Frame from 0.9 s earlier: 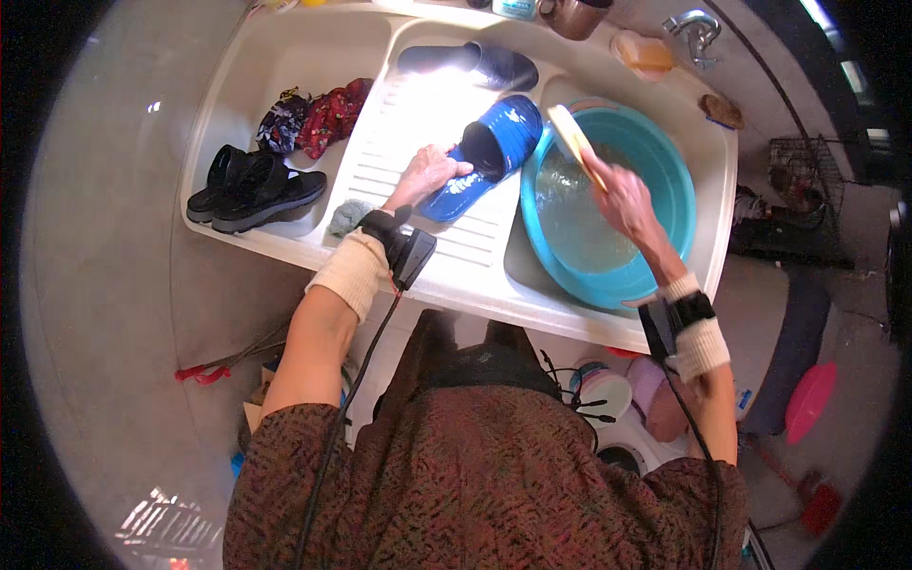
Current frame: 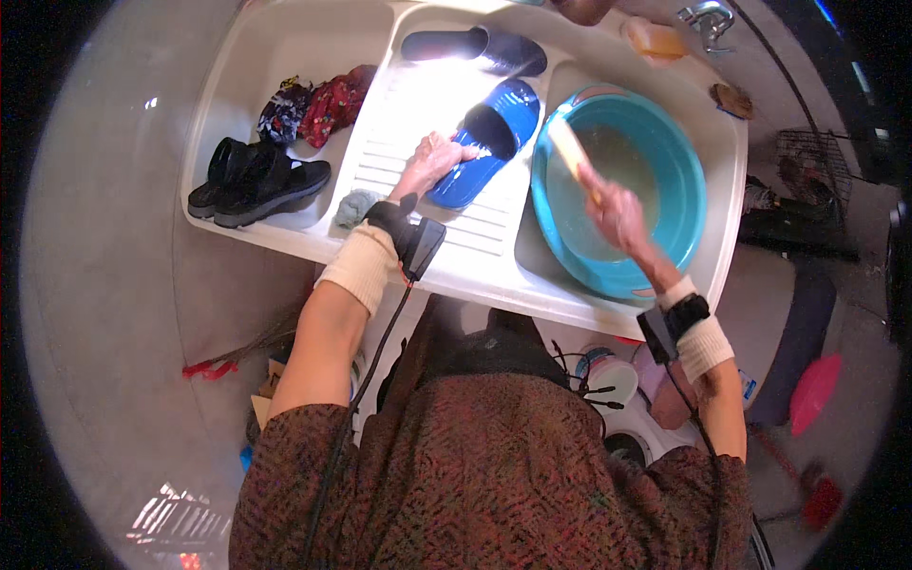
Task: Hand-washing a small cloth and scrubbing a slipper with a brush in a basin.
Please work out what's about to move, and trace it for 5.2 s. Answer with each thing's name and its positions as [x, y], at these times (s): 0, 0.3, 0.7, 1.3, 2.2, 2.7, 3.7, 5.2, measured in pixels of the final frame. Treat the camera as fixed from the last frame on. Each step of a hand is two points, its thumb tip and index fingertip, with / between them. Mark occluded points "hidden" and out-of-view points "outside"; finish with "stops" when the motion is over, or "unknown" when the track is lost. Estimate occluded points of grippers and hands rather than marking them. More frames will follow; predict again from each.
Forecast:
wooden scrub brush: [573, 152] [552, 137] [530, 132] [562, 199] [608, 165] [597, 116] [564, 137] [598, 185]
blue slipper: [486, 142] [487, 144] [482, 143] [473, 135] [429, 133] stops
blue slipper: [475, 51] [475, 51] [475, 51] [475, 51] [497, 42] [525, 132] [521, 130] [542, 124]
left hand: [476, 149]/[459, 142] [474, 152]/[458, 141] [473, 146]/[458, 141] [449, 129]/[444, 142] [533, 53]/[510, 50] [538, 103]/[537, 111] [532, 113]/[531, 116] [551, 100]/[555, 98]
right hand: [588, 196]/[575, 161] [569, 183]/[560, 147] [548, 176]/[535, 147] [592, 241]/[573, 208] [610, 201]/[611, 174] [593, 168]/[599, 134] [561, 188]/[569, 154] [610, 220]/[610, 191]

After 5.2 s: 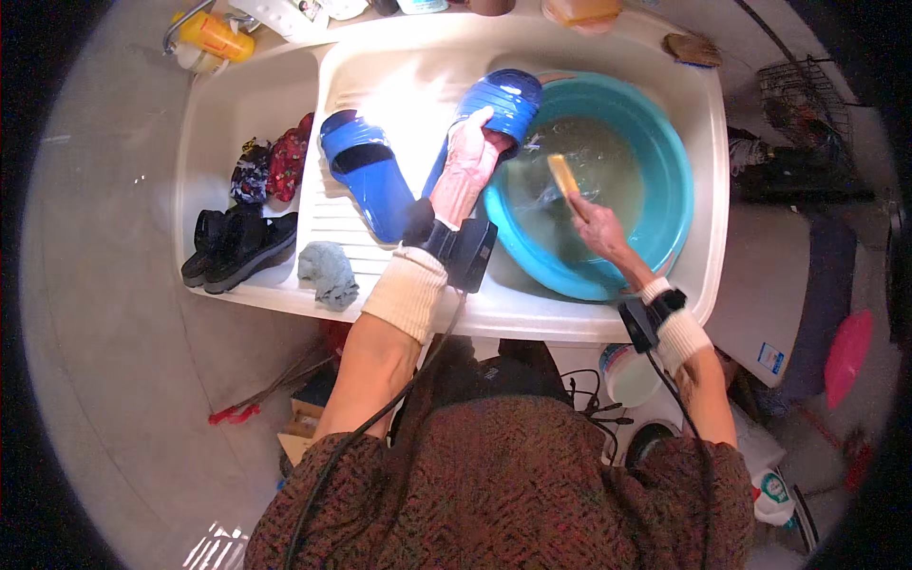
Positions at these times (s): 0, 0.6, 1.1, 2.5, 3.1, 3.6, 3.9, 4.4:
wooden scrub brush: [566, 181] [588, 133] [518, 163] [509, 145] [544, 118] [546, 125] [533, 106] [501, 142]
blue slipper: [484, 133] [505, 149] [462, 164] [465, 170] [494, 153] [472, 152] stops
left hand: [485, 105]/[494, 101] [521, 119]/[531, 139] [490, 135]/[496, 150] [446, 114]/[505, 133] [515, 175]/[523, 150] [504, 162]/[510, 143] [508, 171]/[514, 149] [508, 175]/[517, 154]
right hand: [585, 216]/[580, 185] [579, 193]/[574, 157] [538, 206]/[531, 176] [523, 195]/[518, 169] [559, 157]/[548, 134] [556, 188]/[550, 150] [546, 157]/[532, 126] [546, 175]/[527, 145]

